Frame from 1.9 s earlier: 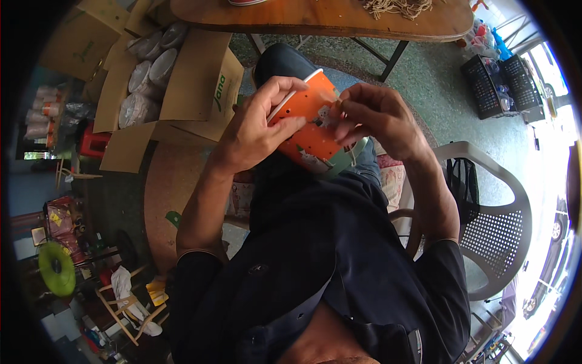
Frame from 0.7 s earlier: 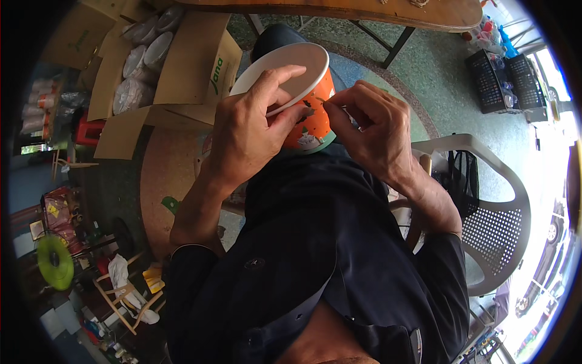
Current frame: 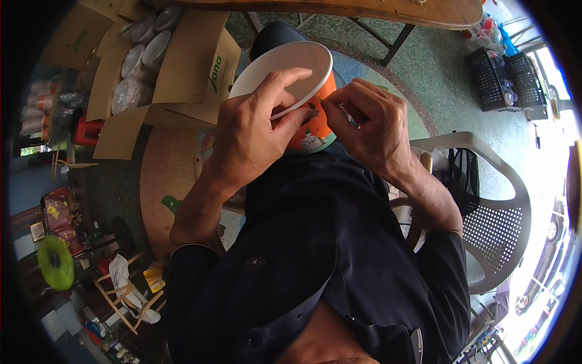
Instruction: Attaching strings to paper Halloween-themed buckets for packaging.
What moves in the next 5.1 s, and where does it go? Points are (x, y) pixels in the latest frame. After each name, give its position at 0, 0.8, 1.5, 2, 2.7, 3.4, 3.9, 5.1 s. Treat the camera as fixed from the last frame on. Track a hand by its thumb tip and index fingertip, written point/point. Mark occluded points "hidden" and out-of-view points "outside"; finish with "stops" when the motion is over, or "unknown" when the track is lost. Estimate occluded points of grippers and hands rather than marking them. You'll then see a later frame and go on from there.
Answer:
orange Halloween paper bucket: (296, 98) (290, 96) (292, 112) (296, 109) (298, 110) (299, 118) (297, 113) (297, 113)
tan twine string: (322, 101) (322, 107) (300, 89) (347, 104) (343, 95) (336, 90) stops
left hand: (309, 111)/(308, 72) (297, 104)/(315, 101) (284, 66)/(299, 65) (342, 98)/(342, 102) (339, 97)/(337, 102) (327, 84)/(332, 76) (339, 106)/(340, 91) (323, 90)/(325, 84)
right hand: (335, 108)/(339, 105) (335, 112)/(340, 109) (332, 106)/(314, 88) (369, 102)/(359, 101) (374, 97)/(356, 93) (348, 114)/(349, 109) (351, 100)/(348, 97) (346, 98)/(341, 95)

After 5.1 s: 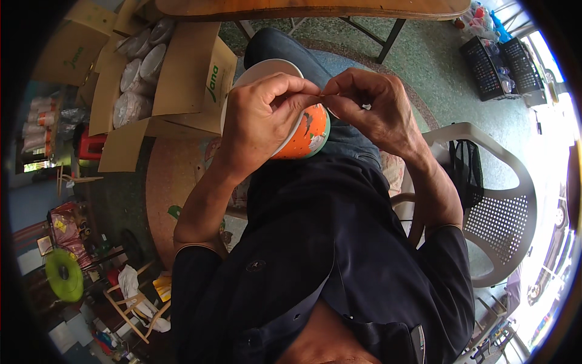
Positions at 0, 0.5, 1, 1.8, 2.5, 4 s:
orange Halloween paper bucket: (286, 116) (281, 120) (282, 120) (289, 124) (279, 113) (314, 137)
tan twine string: (322, 96) (318, 100) (323, 102) (329, 91) (346, 93) (327, 79)
left hand: (310, 92)/(312, 86) (311, 96)/(314, 103) (313, 88)/(315, 92) (292, 85)/(303, 79) (323, 109)/(325, 90) (281, 99)/(297, 68)
right hand: (334, 98)/(329, 95) (327, 103)/(326, 96) (327, 99)/(323, 94) (348, 86)/(341, 89) (361, 89)/(357, 87) (370, 44)/(367, 47)

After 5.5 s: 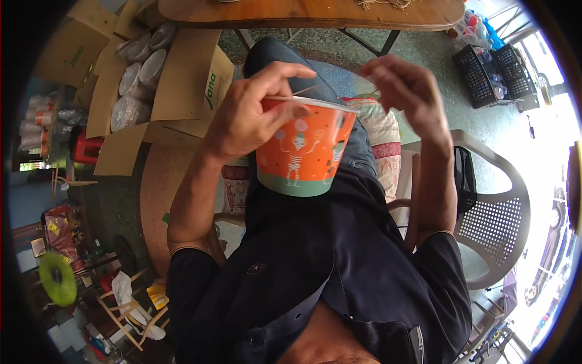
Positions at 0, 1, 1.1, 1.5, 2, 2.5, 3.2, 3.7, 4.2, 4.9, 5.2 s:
orange Halloween paper bucket: (302, 146) (282, 152) (281, 153) (282, 154) (308, 133) (307, 134) (307, 134) (307, 134) (310, 138) (309, 136) (306, 135)
tan twine string: (311, 88) (363, 67) (362, 68) (359, 76) (296, 89) (308, 102) (295, 89) (296, 90) (306, 93) (321, 96) (314, 99)
left hand: (310, 110)/(310, 75) (261, 120)/(272, 114) (262, 123)/(272, 117) (264, 122)/(270, 117) (295, 124)/(300, 120) (292, 118)/(295, 107) (299, 127)/(301, 111) (300, 135)/(296, 119) (329, 112)/(329, 86) (319, 88)/(311, 91) (309, 88)/(302, 95)
right hand: (378, 70)/(365, 75) (456, 51)/(448, 37) (467, 51)/(454, 39) (485, 60)/(473, 42) (336, 108)/(327, 105) (331, 103)/(322, 99) (331, 100)/(322, 99) (330, 101)/(321, 100) (328, 104)/(321, 105) (328, 92)/(322, 105) (328, 94)/(319, 107)

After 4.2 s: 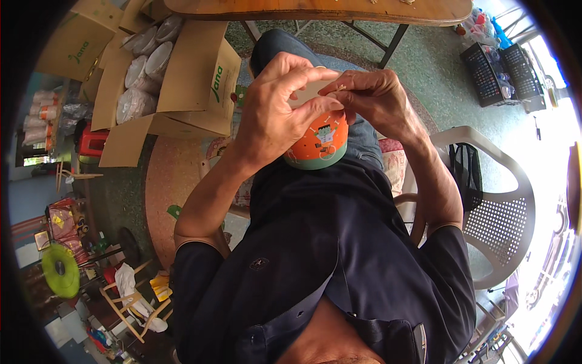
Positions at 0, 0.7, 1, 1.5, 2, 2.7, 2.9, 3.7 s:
orange Halloween paper bucket: (315, 127) (314, 125) (311, 125) (299, 112) (296, 110) (299, 106) stops
tan twine string: (310, 82) (325, 85) (318, 88) (335, 65) (313, 102) (312, 107) stops
left hand: (334, 101)/(333, 75) (323, 77)/(315, 80) (313, 77)/(306, 84) (292, 110)/(285, 97) (292, 107)/(286, 95) (303, 110)/(313, 94) (302, 110)/(307, 99) (300, 109)/(301, 104)
right hand: (333, 93)/(326, 94) (333, 81)/(327, 94) (332, 84)/(324, 97) (350, 72)/(342, 73) (323, 105)/(322, 102) (321, 113)/(318, 110) (320, 113)/(318, 112) (321, 113)/(322, 107)

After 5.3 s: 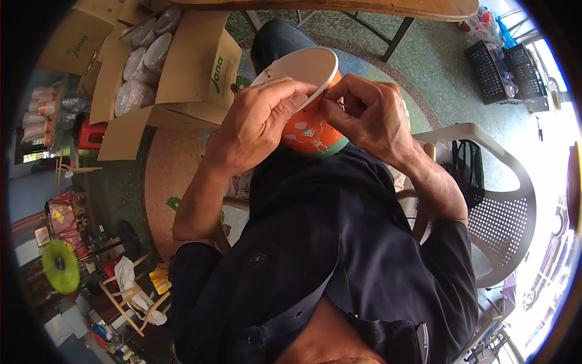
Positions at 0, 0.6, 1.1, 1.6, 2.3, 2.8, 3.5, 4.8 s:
orange Halloween paper bucket: (305, 102) (289, 112) (281, 115) (280, 115) (287, 116) (297, 116) (299, 114) (288, 107)
tan twine string: (323, 96) hidden hidden hidden (322, 94) (308, 90) (323, 78) (312, 115)
left hand: (302, 96)/(312, 83) (307, 107)/(313, 104) (305, 109)/(311, 108) (301, 114)/(306, 113) (288, 92)/(290, 97) (307, 90)/(307, 84) (325, 103)/(325, 102) (288, 92)/(286, 98)
right hand: (331, 105)/(334, 100) (325, 117)/(325, 108) (322, 119)/(319, 110) (319, 120)/(319, 112) (321, 106)/(314, 87) (313, 105)/(310, 106) (327, 82)/(318, 91) (327, 116)/(326, 108)

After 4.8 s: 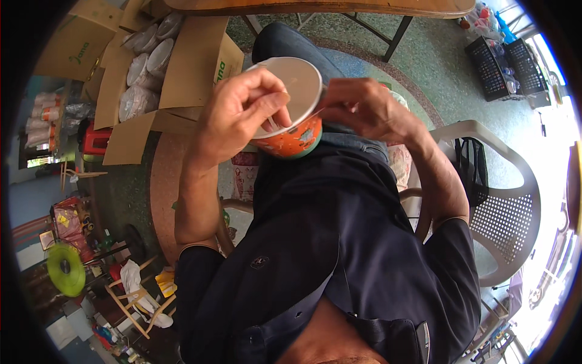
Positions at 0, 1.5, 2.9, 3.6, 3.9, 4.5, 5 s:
orange Halloween paper bucket: (286, 109) (301, 113) (300, 113) (300, 114) (298, 114) (298, 113) (302, 116)
tan twine string: (311, 116) (310, 95) (320, 88) (314, 80) (314, 82) (320, 99) (324, 106)
left hand: (286, 95)/(285, 100) (302, 67)/(310, 79) (305, 84)/(309, 87) (307, 88)/(311, 96) (306, 91)/(307, 101) (315, 106)/(318, 102) (315, 115)/(318, 114)
right hand: (326, 117)/(324, 109) (328, 89)/(325, 91) (349, 97)/(348, 90) (339, 108)/(333, 103) (340, 98)/(339, 91) (339, 102)/(337, 92) (351, 114)/(348, 115)

